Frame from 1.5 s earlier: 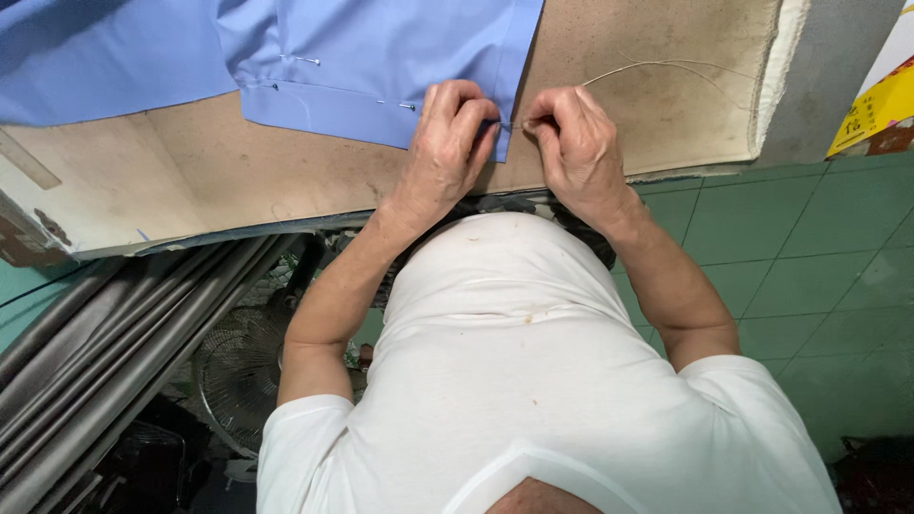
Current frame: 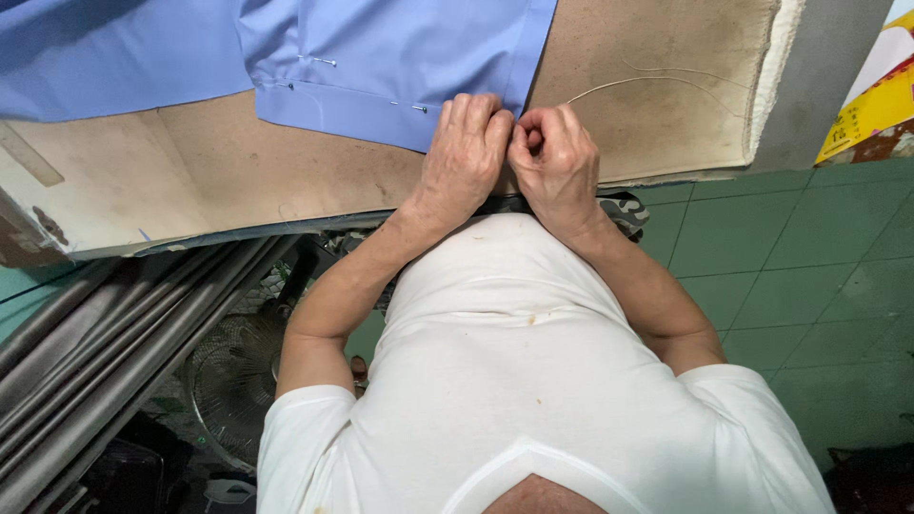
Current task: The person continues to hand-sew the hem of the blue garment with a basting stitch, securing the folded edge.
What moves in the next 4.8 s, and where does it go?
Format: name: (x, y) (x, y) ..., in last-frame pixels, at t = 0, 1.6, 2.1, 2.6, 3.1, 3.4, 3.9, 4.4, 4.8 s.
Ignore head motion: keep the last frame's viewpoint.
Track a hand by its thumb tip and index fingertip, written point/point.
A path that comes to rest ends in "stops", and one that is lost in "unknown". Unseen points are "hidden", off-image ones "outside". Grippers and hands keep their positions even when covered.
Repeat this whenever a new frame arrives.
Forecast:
left hand: (506, 127)/(502, 135) (486, 151)/(502, 134) (502, 155)/(516, 133) (493, 153)/(511, 132) (504, 161)/(508, 136) (506, 162)/(506, 137) (501, 161)/(504, 138) stops

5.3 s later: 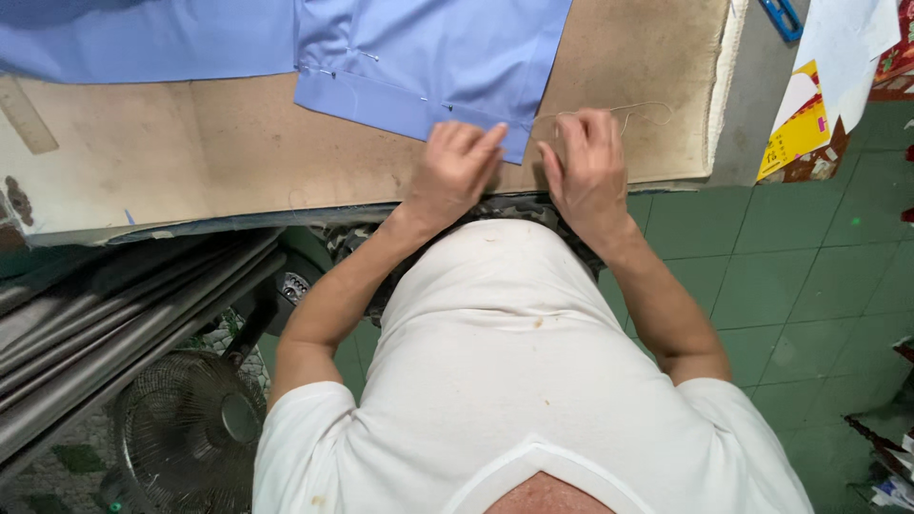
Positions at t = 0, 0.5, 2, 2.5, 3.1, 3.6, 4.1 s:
left hand: (498, 158)/(506, 136) (493, 155)/(496, 160) (530, 128)/(522, 128) (517, 126)/(515, 136) (518, 121)/(519, 121) stops
right hand: (540, 154)/(547, 144) (524, 168)/(531, 164) (543, 135)/(545, 135) (536, 129)/(538, 128) (548, 126)/(541, 132) (543, 122)/(539, 129) (535, 120)/(534, 129)

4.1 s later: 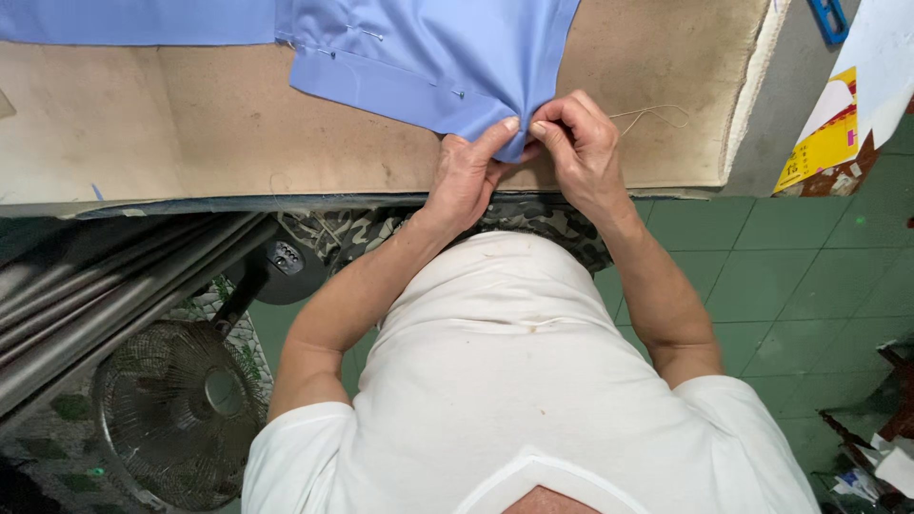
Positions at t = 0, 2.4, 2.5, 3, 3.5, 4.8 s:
blue garment: (410, 49) (408, 21) (398, 12) (402, 41) stops
sewing needle with white thread: (527, 128) outside outside (820, 68) (567, 97) (558, 105)
left hand: (517, 127)/(525, 126) (513, 118)/(524, 117) (512, 125)/(524, 126) (529, 196)/(534, 208) (298, 56)/(241, 37) (496, 111)/(503, 109)
right hand: (539, 126)/(537, 134) outside outside (815, 101)/(813, 79) (549, 98)/(558, 108) (568, 122)/(574, 82)

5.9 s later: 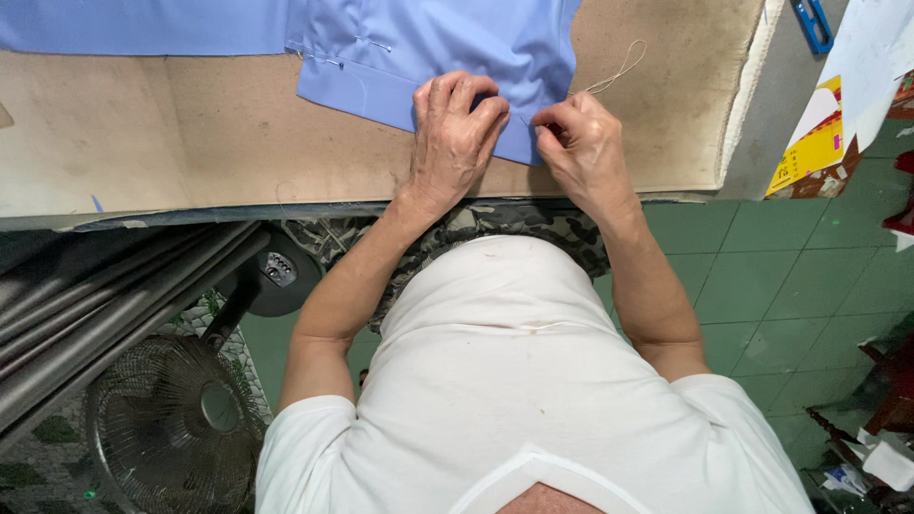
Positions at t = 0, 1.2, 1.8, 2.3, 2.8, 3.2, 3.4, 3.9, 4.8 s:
blue garment: (414, 51) (423, 44) (423, 43) (424, 41) (427, 44) (428, 43) (430, 44) outside (406, 10)
sewing needle with white thread: (531, 124) (545, 123) (534, 119) (529, 115) (535, 121) (534, 121) (536, 121) (539, 113) outside
left hand: (508, 114)/(502, 117) (505, 136)/(504, 139) (528, 127)/(516, 135) (529, 125)/(515, 117) (517, 115)/(507, 108) (512, 119)/(504, 116) (514, 121)/(507, 120) (516, 127)/(487, 137) (498, 121)/(492, 133)
right hand: (545, 134)/(534, 131) (543, 165)/(546, 161) (543, 135)/(545, 130) (540, 125)/(537, 123) (541, 127)/(541, 127) (541, 128)/(542, 128) (541, 128)/(541, 130) (551, 127)/(547, 125) outside/(681, 2)

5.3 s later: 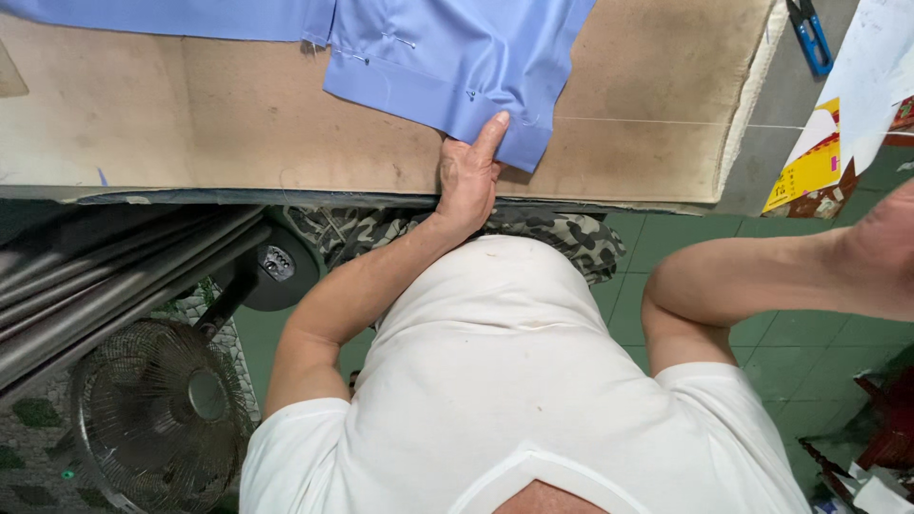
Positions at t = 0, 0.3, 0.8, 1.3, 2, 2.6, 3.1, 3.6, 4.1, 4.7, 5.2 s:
blue garment: (440, 50) (442, 53) (444, 58) (446, 64) (450, 57) (452, 61) (451, 62) (451, 61) (452, 60) (456, 57) (460, 58)
sewing needle with white thread: (635, 74) (611, 102) (584, 132) (576, 145) (559, 111) (538, 125) (534, 126) stops
left hand: (504, 122)/(502, 124) (506, 126)/(495, 121) (508, 125)/(503, 116) (490, 123)/(488, 116) (496, 124)/(497, 112) (489, 120)/(487, 109) (489, 119)/(487, 109) (488, 119)/(485, 110) (490, 120)/(489, 119) (487, 123)/(487, 120) (509, 124)/(501, 119)

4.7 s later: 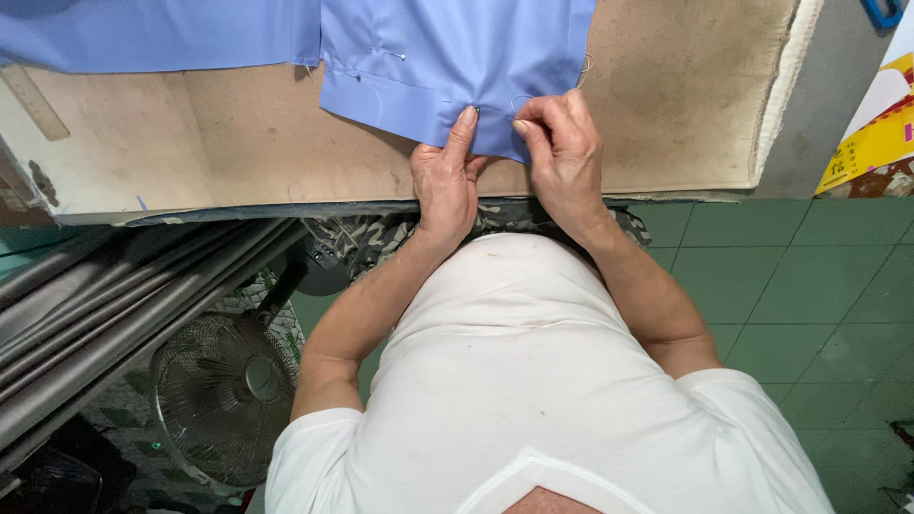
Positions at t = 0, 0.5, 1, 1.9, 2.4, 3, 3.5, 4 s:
blue garment: (431, 54) (435, 55) (421, 19) outside (408, 33) (425, 50) (432, 47) (434, 53)
sewing needle with white thread: (510, 119) (516, 122) (519, 121) (485, 117) (889, 188) (751, 131) (584, 125) (520, 121)
left hand: (473, 120)/(475, 115) (494, 120)/(489, 114) (516, 118)/(499, 120) (512, 120)/(497, 143) (483, 126)/(471, 120) (483, 119)/(469, 109) (477, 120)/(470, 107) (473, 121)/(472, 106)
right hand: (523, 127)/(520, 130) (529, 130)/(523, 134) (525, 126)/(528, 126) (489, 130)/(488, 130) outside (727, 168)/(706, 149) (572, 132)/(583, 122) (537, 134)/(542, 116)

